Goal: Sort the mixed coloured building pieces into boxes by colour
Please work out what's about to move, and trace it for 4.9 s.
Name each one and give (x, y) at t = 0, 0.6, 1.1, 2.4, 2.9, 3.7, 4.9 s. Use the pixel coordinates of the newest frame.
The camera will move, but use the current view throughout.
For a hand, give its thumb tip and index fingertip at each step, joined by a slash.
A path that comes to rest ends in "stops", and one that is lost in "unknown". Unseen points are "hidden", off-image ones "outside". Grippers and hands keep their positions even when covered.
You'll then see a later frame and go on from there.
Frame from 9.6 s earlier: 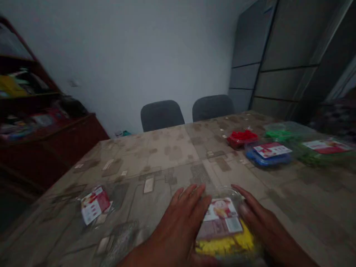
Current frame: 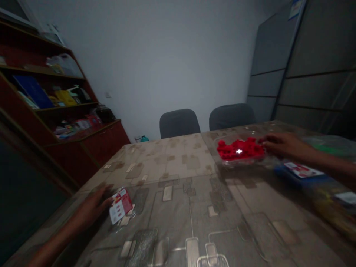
clear box of red pieces: (240, 151) (218, 231) (223, 238) (220, 238) (219, 237) (221, 238) (223, 250)
clear lid with red and white label: (120, 205) (133, 200) (227, 219) (216, 223) (216, 225) (218, 226) (228, 248)
left hand: (114, 195)/(113, 188) (117, 182)/(114, 183) (185, 221)/(195, 217) (179, 226)/(180, 224) (188, 227)/(182, 227) (189, 207)/(186, 220) unknown
right hand: (262, 143)/(259, 147) (244, 200)/(239, 202) (250, 187)/(235, 190) (231, 198)/(230, 195) (226, 192)/(219, 193) (222, 187)/(226, 196) (241, 203)/(237, 206)

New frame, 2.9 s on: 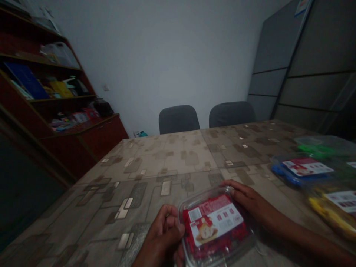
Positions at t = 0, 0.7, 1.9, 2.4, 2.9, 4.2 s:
clear box of red pieces: (216, 231) (218, 233) (219, 244) (219, 237) (219, 234) (213, 209)
clear lid with red and white label: (214, 220) (216, 222) (224, 243) (228, 247) (217, 228) (213, 200)
left hand: (186, 221)/(180, 221) (187, 202)/(183, 215) unknown
right hand: (224, 188)/(217, 189) (220, 183)/(224, 192) (240, 199)/(235, 202) (244, 204)/(241, 210) (246, 190)/(234, 191) (237, 191)/(228, 184)

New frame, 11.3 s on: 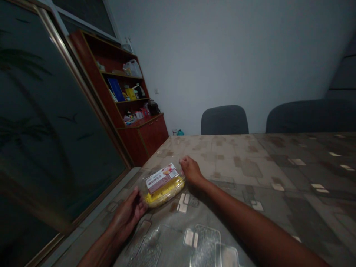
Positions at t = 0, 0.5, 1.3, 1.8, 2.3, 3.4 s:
clear plastic box base: (165, 192) (169, 192) (172, 172) (179, 169) (184, 177) (161, 188)
clear lid with white and maroon label: (162, 179) (157, 177) (265, 200) (271, 197) (270, 198) (270, 201)
yellow flower-shaped building pieces: (165, 192) (169, 192) (173, 167) (185, 170) (194, 176) (189, 195)
left hand: (142, 192)/(144, 191) (138, 187)/(150, 185) (164, 172)/(157, 174) (173, 173)/(169, 176) (170, 190)/(168, 195) (145, 199)/(135, 192)
right hand: (176, 164)/(179, 161) (177, 156)/(176, 162) (305, 202)/(302, 202) (305, 205)/(304, 204) (306, 206)/(305, 202) (299, 205)/(304, 203)

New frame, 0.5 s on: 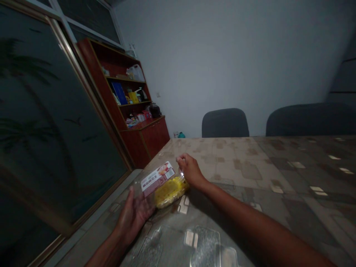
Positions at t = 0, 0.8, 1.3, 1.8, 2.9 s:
clear plastic box base: (170, 193) (172, 174) (180, 171) (185, 179) (162, 188)
clear lid with white and maroon label: (158, 179) (263, 201) (270, 198) (268, 199) (268, 202)
yellow flower-shaped building pieces: (170, 193) (174, 169) (185, 172) (194, 178) (189, 196)
left hand: (140, 188)/(151, 186) (165, 173)/(158, 176) (173, 175)/(170, 178) (171, 191)/(169, 196) (147, 199)/(138, 193)
right hand: (178, 158)/(177, 163) (300, 203)/(299, 204) (301, 206)/(301, 206) (303, 207)/(302, 203) (296, 206)/(301, 205)

